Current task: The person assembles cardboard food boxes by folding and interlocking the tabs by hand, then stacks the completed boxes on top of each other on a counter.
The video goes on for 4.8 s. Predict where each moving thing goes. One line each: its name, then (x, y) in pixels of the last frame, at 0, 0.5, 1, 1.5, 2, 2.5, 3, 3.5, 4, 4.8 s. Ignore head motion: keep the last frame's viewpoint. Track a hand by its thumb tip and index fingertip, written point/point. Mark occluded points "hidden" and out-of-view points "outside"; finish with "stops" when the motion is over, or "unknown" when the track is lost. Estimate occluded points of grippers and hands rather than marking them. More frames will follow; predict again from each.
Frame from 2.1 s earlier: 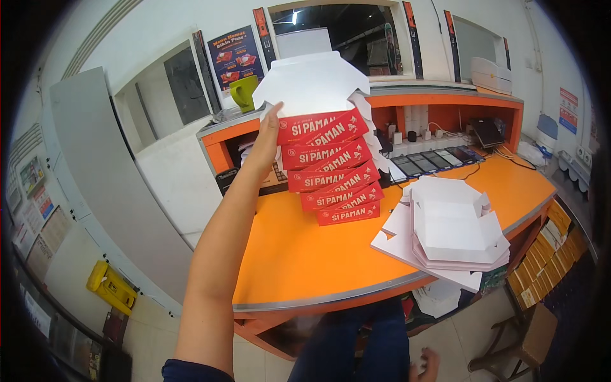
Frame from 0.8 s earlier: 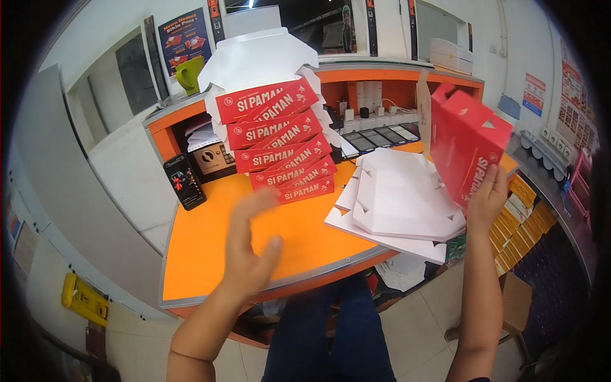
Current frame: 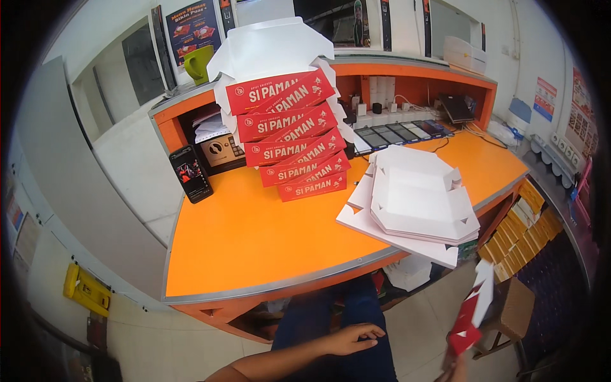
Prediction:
red and white cardboard food box: (473, 310) (369, 324) (375, 316) (366, 320) (374, 315) (375, 309) (380, 307) (400, 311) (415, 329) (415, 337)
left hand: (375, 343)/(382, 335) (338, 321)/(349, 319) (339, 317)/(349, 315) (346, 329)/(347, 325) (347, 314)/(349, 314) (355, 326)/(352, 318) (365, 333)/(361, 323) (380, 341)/(377, 328) (394, 341)/(398, 316) (386, 340)/(395, 312)
right hand: (451, 362)/(457, 351) (352, 367)/(349, 357) (325, 367)/(333, 349) (339, 358)/(344, 354) (333, 370)/(336, 350) (365, 343)/(370, 343) (369, 344)/(370, 348) (393, 336)/(398, 334) (418, 329)/(417, 335) (396, 339)/(398, 333)

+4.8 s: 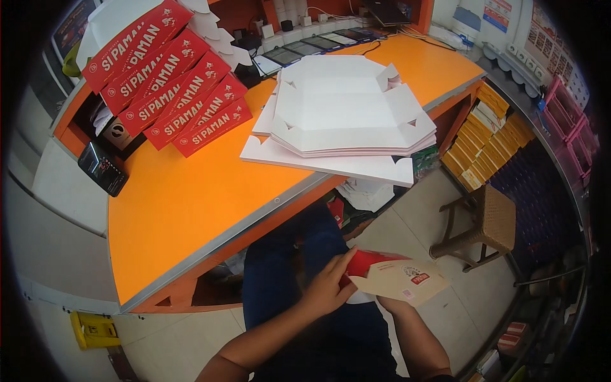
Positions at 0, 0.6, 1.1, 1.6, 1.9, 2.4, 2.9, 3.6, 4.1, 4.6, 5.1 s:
red and white cardboard food box: (387, 275) (329, 254) (310, 272) (296, 288) (297, 284) (284, 284) (288, 278) (334, 280) (344, 279) (338, 282) (337, 273)
left hand: (356, 282)/(355, 248) (294, 272)/(293, 260) (322, 309)/(315, 306) (275, 263)/(289, 269) (290, 274)/(295, 259) (284, 265)/(288, 254) (291, 270)/(299, 264) (318, 286)/(330, 280) (325, 291)/(329, 265) (332, 290)/(331, 268) (320, 271)/(319, 256)
right hand: (368, 277)/(369, 268) (378, 263)/(390, 250) (364, 268)/(361, 248) (338, 318)/(321, 303) (333, 309)/(318, 292) (332, 307)/(331, 295) (323, 305)/(311, 289) (362, 272)/(357, 260) (352, 276)/(353, 257) (351, 285)/(346, 276) (326, 307)/(334, 263)

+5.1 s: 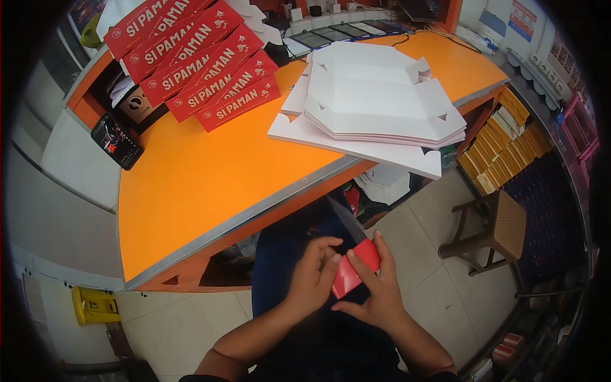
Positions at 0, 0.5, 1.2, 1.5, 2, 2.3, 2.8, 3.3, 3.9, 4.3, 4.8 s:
red and white cardboard food box: (354, 261) (391, 235) (358, 235) (359, 237) (358, 249) (368, 258) (375, 307) hidden outside outside outside
left hand: (338, 258)/(338, 243) (334, 256)/(333, 239) (324, 260)/(320, 241) (329, 263)/(318, 239) (331, 283)/(313, 240) (339, 304)/(324, 246) (307, 348)/(311, 248) unknown
right hand: (340, 295)/(354, 250) (421, 260)/(430, 231) (394, 259)/(393, 244) (395, 258)/(395, 245) (393, 278)/(393, 268) (421, 278)/(422, 259) (424, 258)/(416, 250) (349, 286)/(353, 271) stops

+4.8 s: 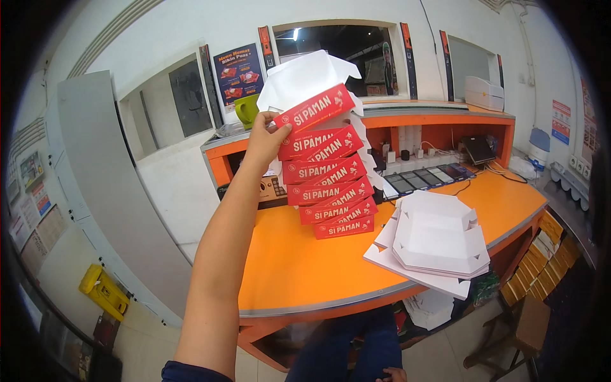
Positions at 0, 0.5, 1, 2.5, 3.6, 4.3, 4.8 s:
red and white cardboard food box: (309, 95) (305, 107) (306, 112) (313, 105) stops
red and white cardboard food box: (439, 233) (439, 233) (439, 233) (436, 228) (474, 276) (388, 344) (392, 348)
left hand: (291, 123)/(280, 118) (291, 136)/(281, 136) (293, 150)/(270, 139) (325, 264)/(308, 238) (354, 326)/(356, 316) (363, 348)/(371, 355) (359, 351)/(369, 359)
right hand: (380, 380)/(387, 371) (380, 380)/(387, 370) (388, 374)/(394, 365) (423, 265)/(424, 248) (537, 312)/(539, 282) outside/(371, 372) outside/(357, 380)

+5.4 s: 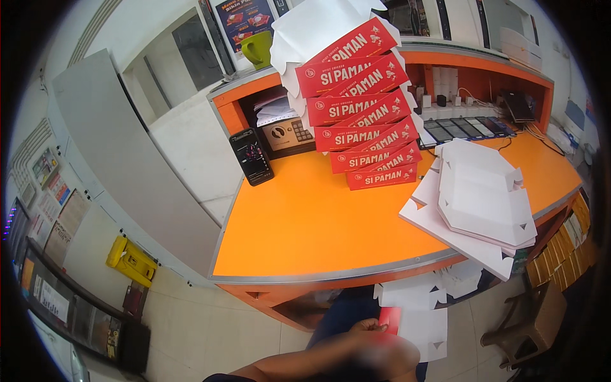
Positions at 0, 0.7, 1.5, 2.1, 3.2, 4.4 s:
red and white cardboard food box: (411, 320) (412, 326) (405, 321) (413, 318) (421, 317) (436, 338)
left hand: (387, 326)/(382, 333) (390, 328)/(389, 326) (384, 323)/(381, 317) (393, 328)/(387, 318) (401, 330)/(397, 314) (421, 340)/(434, 317)
right hand: (383, 354)/(387, 356) (392, 351)/(392, 347) (372, 364)/(380, 349) (398, 343)/(403, 344) (406, 337)/(412, 336) (437, 339)/(438, 336)

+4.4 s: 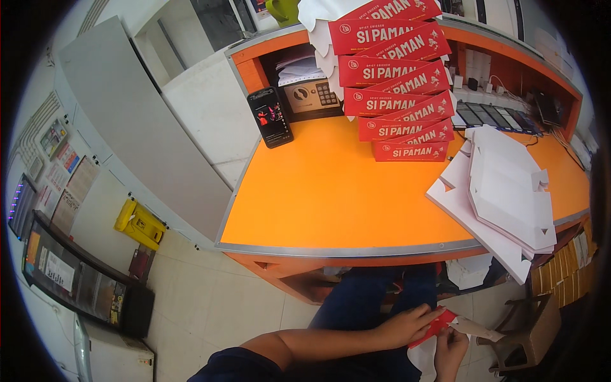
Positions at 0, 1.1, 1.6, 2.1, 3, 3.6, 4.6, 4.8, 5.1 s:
red and white cardboard food box: (441, 329) (435, 323) (422, 305) (395, 304) (418, 326) (388, 312) (376, 308) stops
left hand: (426, 329)/(443, 307) (413, 324)/(420, 298) (391, 312)/(388, 301) (397, 321)/(404, 318) (425, 334)/(432, 329) (389, 296)/(402, 298) (388, 298)/(397, 298) (392, 302)/(402, 301) (392, 302)/(400, 302)
right hand: (441, 330)/(443, 328) (430, 332)/(432, 330) (451, 320)/(467, 310) (441, 315)/(444, 302) (455, 351)/(456, 343) (415, 354)/(413, 341) (400, 348)/(405, 335) (424, 345)/(431, 327) (404, 337)/(410, 317)

